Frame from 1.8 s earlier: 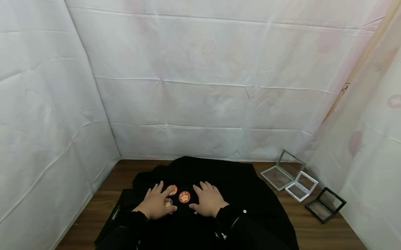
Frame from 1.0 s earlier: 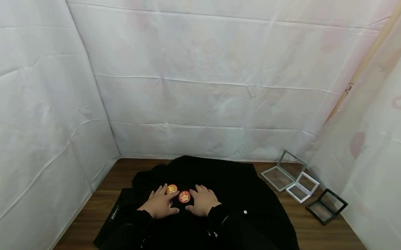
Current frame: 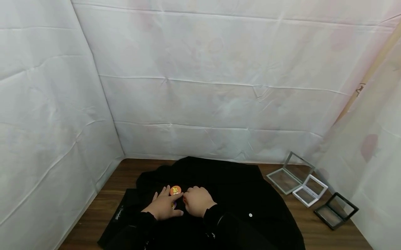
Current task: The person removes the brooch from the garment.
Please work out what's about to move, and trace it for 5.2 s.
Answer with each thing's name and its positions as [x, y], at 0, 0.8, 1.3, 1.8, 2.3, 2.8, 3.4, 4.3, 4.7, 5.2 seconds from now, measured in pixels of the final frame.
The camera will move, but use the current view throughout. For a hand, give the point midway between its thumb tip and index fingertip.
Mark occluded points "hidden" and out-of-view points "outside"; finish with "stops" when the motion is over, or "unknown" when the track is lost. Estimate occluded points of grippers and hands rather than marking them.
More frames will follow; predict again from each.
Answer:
right hand: [184, 203] [190, 203] [188, 200] [188, 195] [189, 193] [191, 193] [190, 197] [187, 203] [188, 206] [187, 207]

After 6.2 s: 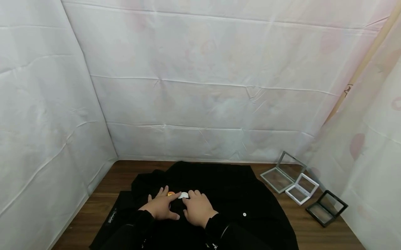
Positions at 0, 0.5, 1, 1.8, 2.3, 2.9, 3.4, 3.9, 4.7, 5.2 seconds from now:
right hand: [181, 207] [182, 207] [181, 207] [182, 206] [182, 207] [183, 208] [182, 206] [184, 195] stops

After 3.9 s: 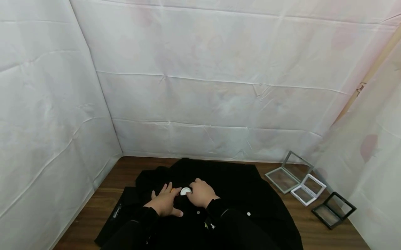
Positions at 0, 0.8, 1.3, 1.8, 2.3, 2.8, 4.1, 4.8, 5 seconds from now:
red round badge with a yellow star: [185, 192] [185, 192] [183, 193] [180, 194] [179, 193] [178, 190] [204, 195] [211, 210] [211, 213]
left hand: [180, 203] [180, 202] [180, 202] [180, 202] [179, 201] [178, 203] [189, 185] [206, 204] [207, 214]
right hand: [187, 193] [188, 193] [186, 194] [183, 195] [181, 193] [180, 191] [208, 196] [213, 211] [212, 214]

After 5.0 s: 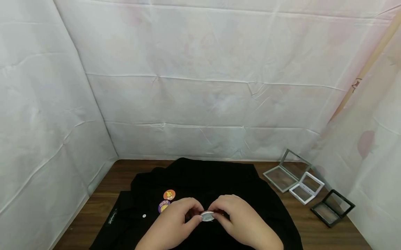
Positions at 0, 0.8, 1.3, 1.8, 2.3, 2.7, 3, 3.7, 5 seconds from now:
red round badge with a yellow star: [208, 216] [207, 216] [203, 202] [206, 200] stops
left hand: [203, 217] [202, 220] [197, 207] [201, 206] [202, 208] [204, 209] [205, 209] [204, 209] [202, 205]
right hand: [209, 217] [206, 216] [207, 207] stops

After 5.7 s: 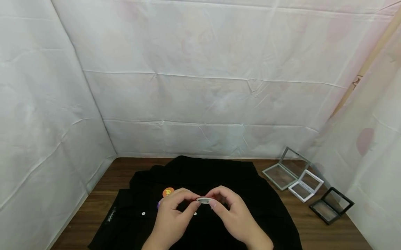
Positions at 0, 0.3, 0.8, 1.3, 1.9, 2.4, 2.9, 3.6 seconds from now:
red round badge with a yellow star: [204, 201] [202, 200] [203, 203] [204, 207] [205, 210] [217, 210] [232, 189] [263, 169]
left hand: [200, 202] [199, 202] [200, 205] [199, 208] [168, 215] [164, 228] [163, 231] [164, 232]
right hand: [207, 201] [205, 201] [201, 207] [202, 211] [202, 215] [212, 214] [228, 193] [264, 170]

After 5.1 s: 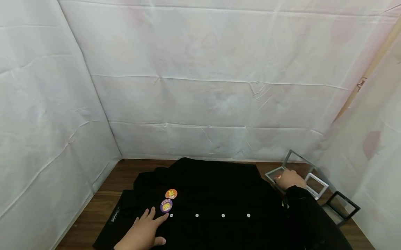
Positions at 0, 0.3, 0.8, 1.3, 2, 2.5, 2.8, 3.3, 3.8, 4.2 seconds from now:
right hand: [281, 180] [282, 181] [279, 179] [236, 178] [185, 204] [171, 212] [167, 215] [166, 214] [169, 210] [167, 208]

